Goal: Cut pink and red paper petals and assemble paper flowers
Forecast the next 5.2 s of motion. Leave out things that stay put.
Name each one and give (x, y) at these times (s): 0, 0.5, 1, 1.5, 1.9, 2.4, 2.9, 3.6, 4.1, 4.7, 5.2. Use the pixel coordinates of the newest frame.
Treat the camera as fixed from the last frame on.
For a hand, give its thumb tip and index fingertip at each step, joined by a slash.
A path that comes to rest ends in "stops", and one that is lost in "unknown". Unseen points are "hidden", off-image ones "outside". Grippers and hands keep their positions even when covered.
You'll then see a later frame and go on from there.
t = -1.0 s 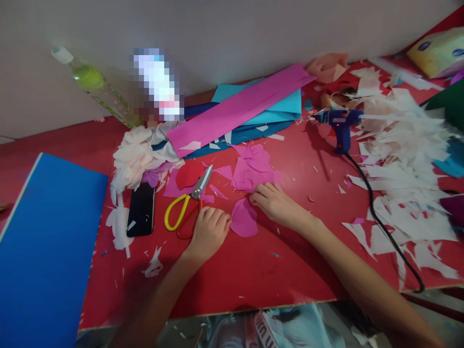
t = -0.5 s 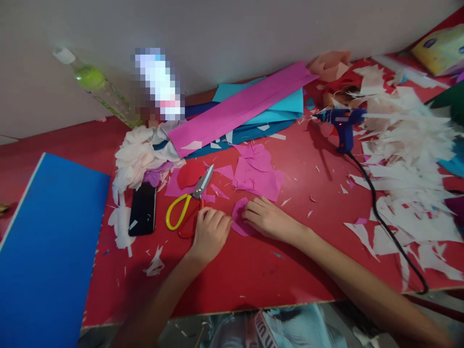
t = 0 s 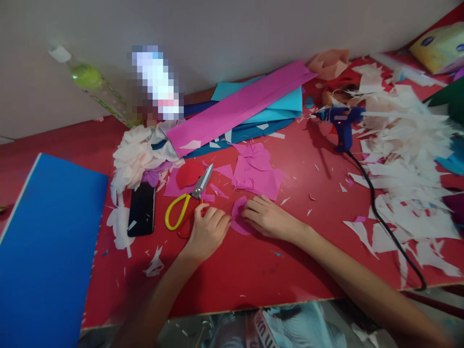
pleated pink paper petal: (241, 217) (240, 215) (240, 213) (238, 211) (239, 210) (239, 211) (240, 211) (242, 212) (238, 209) stops
right hand: (246, 217)/(246, 219) (243, 218)/(244, 217) (246, 213)/(245, 215) (241, 218)/(239, 217) (242, 216)/(240, 216) (246, 211)/(244, 213) (249, 209)/(247, 209) (252, 207)/(253, 208) (243, 219)/(245, 221) (243, 219)/(245, 218) (247, 215)/(247, 217)

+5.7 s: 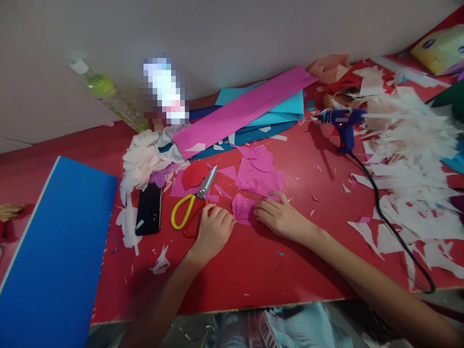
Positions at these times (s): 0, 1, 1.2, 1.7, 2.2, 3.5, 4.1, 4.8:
right hand: (260, 214)/(255, 215) (251, 210)/(248, 211) (252, 209)/(248, 210) (253, 209)/(252, 209) (246, 214)/(243, 215) (243, 215)/(242, 216) (249, 213)/(248, 213) (253, 211)/(253, 210)

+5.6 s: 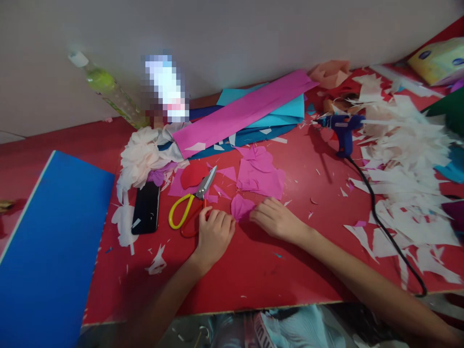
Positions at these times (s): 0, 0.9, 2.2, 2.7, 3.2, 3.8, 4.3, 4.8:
right hand: (255, 214)/(254, 215) (247, 217)/(247, 219) (253, 213)/(253, 214) (254, 216)/(249, 209) (247, 229)/(236, 206) (247, 227)/(236, 201) (272, 194)/(233, 209) (273, 193)/(233, 207)

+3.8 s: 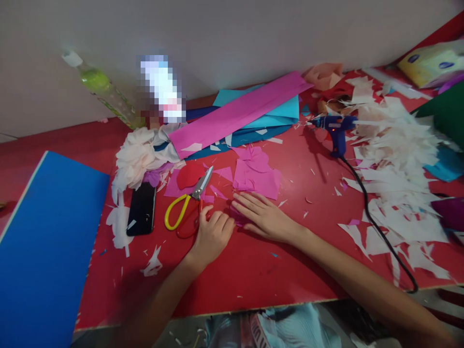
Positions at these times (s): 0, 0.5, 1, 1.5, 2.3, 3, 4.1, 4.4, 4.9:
left hand: (231, 223)/(232, 225) (228, 220)/(229, 222) (226, 220)/(228, 221) (226, 219)/(227, 220) (226, 218)/(227, 217) (225, 224)/(228, 226) (224, 222)/(228, 222) stops
right hand: (243, 227)/(232, 201) (267, 193)/(229, 209) (269, 193)/(229, 207) (269, 195)/(230, 207) (267, 198)/(231, 202) (265, 200)/(231, 203) (267, 191)/(236, 199) stops

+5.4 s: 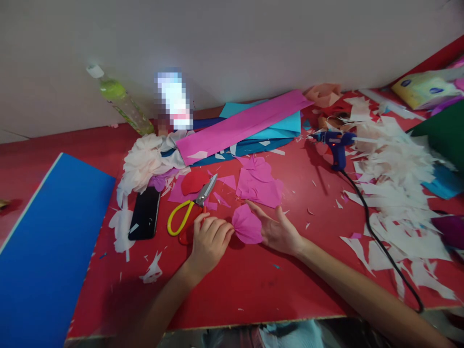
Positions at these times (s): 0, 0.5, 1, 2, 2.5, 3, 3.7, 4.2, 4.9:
pleated pink paper petal: (246, 224) (247, 224) (246, 223) (240, 222) (238, 222) (237, 223) (241, 223) stops
left hand: (230, 228)/(232, 228) (230, 227)/(233, 226) (231, 227)/(230, 228) (229, 229)/(230, 229) (228, 231)/(231, 234) (223, 250)/(230, 233) (222, 248)/(231, 229) (220, 247)/(231, 228) (222, 243)/(230, 228)

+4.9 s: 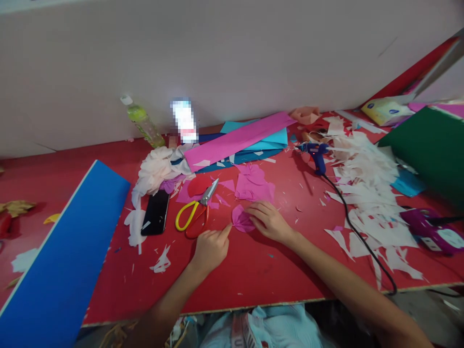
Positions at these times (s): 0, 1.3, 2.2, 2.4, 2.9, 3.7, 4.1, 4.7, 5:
pleated pink paper petal: (242, 218) (244, 218) (244, 218) (244, 218) (244, 218) (244, 218) (244, 218) (255, 202) (255, 201)
bunch of pink paper petals: (253, 175) (253, 175) (253, 175) (253, 175) (259, 173) (223, 171) (210, 179) stops
left hand: (223, 237)/(231, 225) (225, 225)/(226, 221) (217, 209)/(217, 208) (227, 201)/(228, 198) (255, 178)/(256, 176) (228, 193)/(229, 188) (233, 224)/(232, 224) (243, 210)/(244, 211) (243, 211)/(245, 212)
right hand: (252, 218)/(244, 214) (262, 213)/(249, 211) (264, 213)/(252, 214) (265, 217)/(258, 222) (266, 216)/(260, 222) (270, 213)/(263, 218) (268, 212)/(262, 218) (271, 192)/(252, 191) (270, 191)/(252, 191)

